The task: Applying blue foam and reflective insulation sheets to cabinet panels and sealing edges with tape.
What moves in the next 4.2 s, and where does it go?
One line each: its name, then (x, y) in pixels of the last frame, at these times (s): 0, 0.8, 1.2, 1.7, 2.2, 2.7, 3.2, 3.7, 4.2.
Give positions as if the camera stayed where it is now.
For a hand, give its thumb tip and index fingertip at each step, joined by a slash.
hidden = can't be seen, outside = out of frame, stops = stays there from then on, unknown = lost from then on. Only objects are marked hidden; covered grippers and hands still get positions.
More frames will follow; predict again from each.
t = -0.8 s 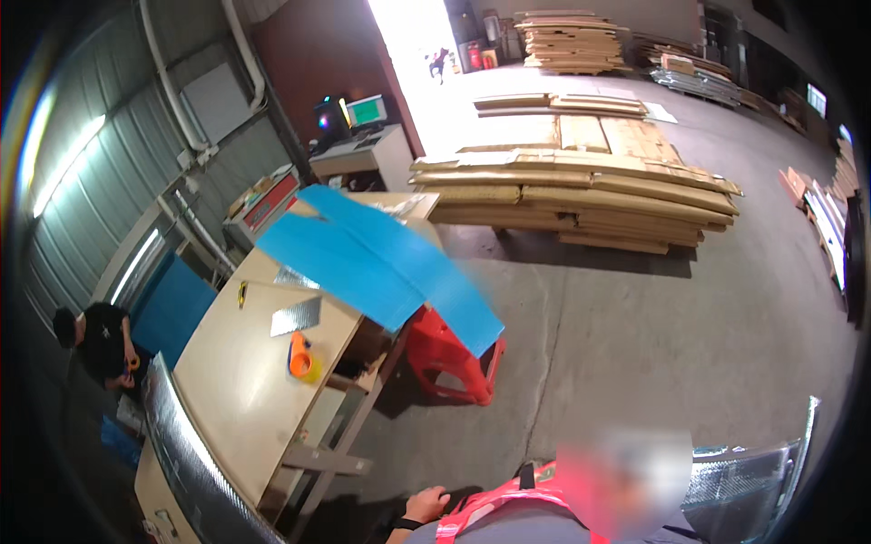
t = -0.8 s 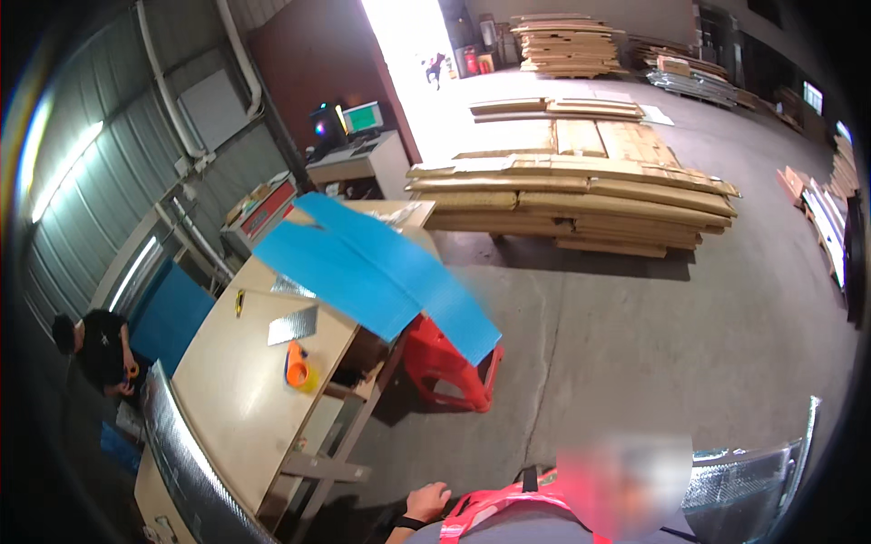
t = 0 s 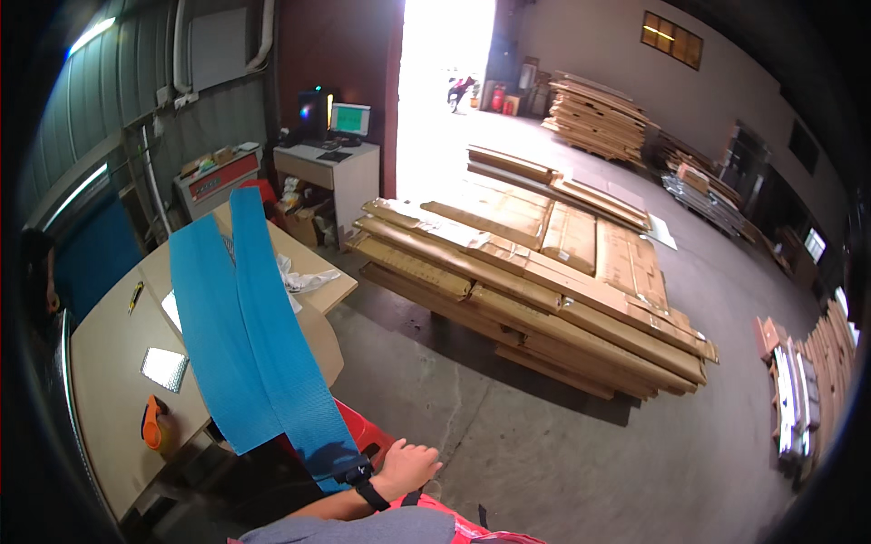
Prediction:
long narrow blue foam strip: (271, 326) (271, 326) (271, 326) (271, 326) (271, 326) (248, 265) (200, 221) (208, 231) (236, 168)
left hand: (436, 468)/(431, 458) (448, 293)/(440, 291) (367, 269)/(361, 269) (310, 220)/(303, 220) (285, 211)/(271, 204) (260, 226)/(253, 214) (218, 190)/(212, 178) (223, 223)/(211, 225) (284, 177)/(284, 177)
right hand: (517, 502)/(514, 499) (560, 375)/(556, 373) (500, 306)/(496, 306) (458, 283)/(457, 286) (343, 228)/(345, 234) (311, 228)/(313, 232) (332, 221)/(333, 225) (319, 190)/(317, 193) (328, 161)/(335, 152)

